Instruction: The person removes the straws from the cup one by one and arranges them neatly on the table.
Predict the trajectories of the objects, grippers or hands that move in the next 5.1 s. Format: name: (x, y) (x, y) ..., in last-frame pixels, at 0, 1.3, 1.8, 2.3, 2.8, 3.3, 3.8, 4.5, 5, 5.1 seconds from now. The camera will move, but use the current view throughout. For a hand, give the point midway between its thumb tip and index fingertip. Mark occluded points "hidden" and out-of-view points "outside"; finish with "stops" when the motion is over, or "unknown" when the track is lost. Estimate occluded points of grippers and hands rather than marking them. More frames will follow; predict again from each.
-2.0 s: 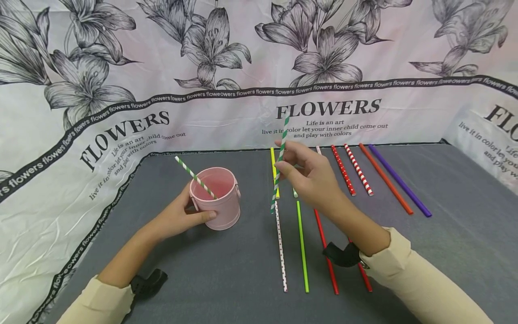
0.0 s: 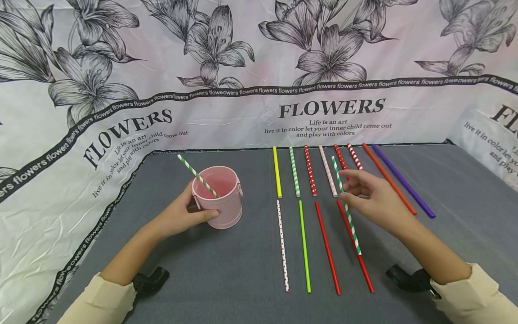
dark green and white striped straw: (346, 205) (373, 232) (380, 238) stops
right hand: (341, 184) (363, 216) (367, 225) (368, 227) (368, 229) (369, 228) (368, 226) (337, 201) (280, 178) (265, 176)

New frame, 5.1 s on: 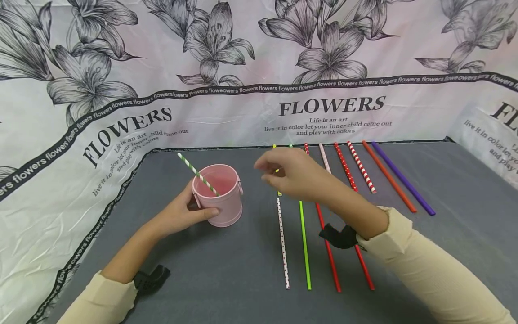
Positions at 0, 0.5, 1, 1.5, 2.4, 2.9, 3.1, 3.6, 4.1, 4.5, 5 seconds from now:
olive green and white striped straw: (202, 178) (202, 178) (200, 181) (200, 180) (198, 173) (206, 158) (213, 148) (235, 136) (259, 137) (281, 151) (308, 166)
right hand: (265, 175) (215, 178) (210, 186) (208, 184) (205, 175) (211, 161) (216, 152) (238, 140) (261, 137) (284, 141) (307, 148)

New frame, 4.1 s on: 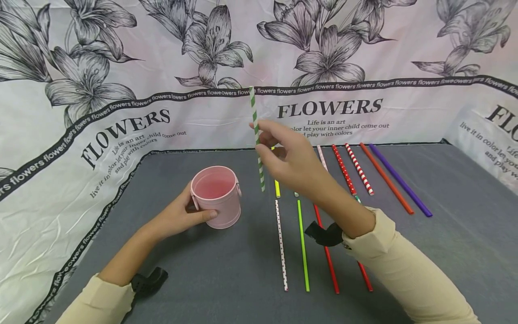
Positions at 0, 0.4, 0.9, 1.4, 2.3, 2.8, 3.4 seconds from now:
olive green and white striped straw: (257, 140) (280, 153) (307, 168) (326, 183) (378, 214) (395, 233) (402, 242)
right hand: (259, 139) (282, 143) (305, 150) (323, 163) (369, 195) (381, 213) (388, 220)

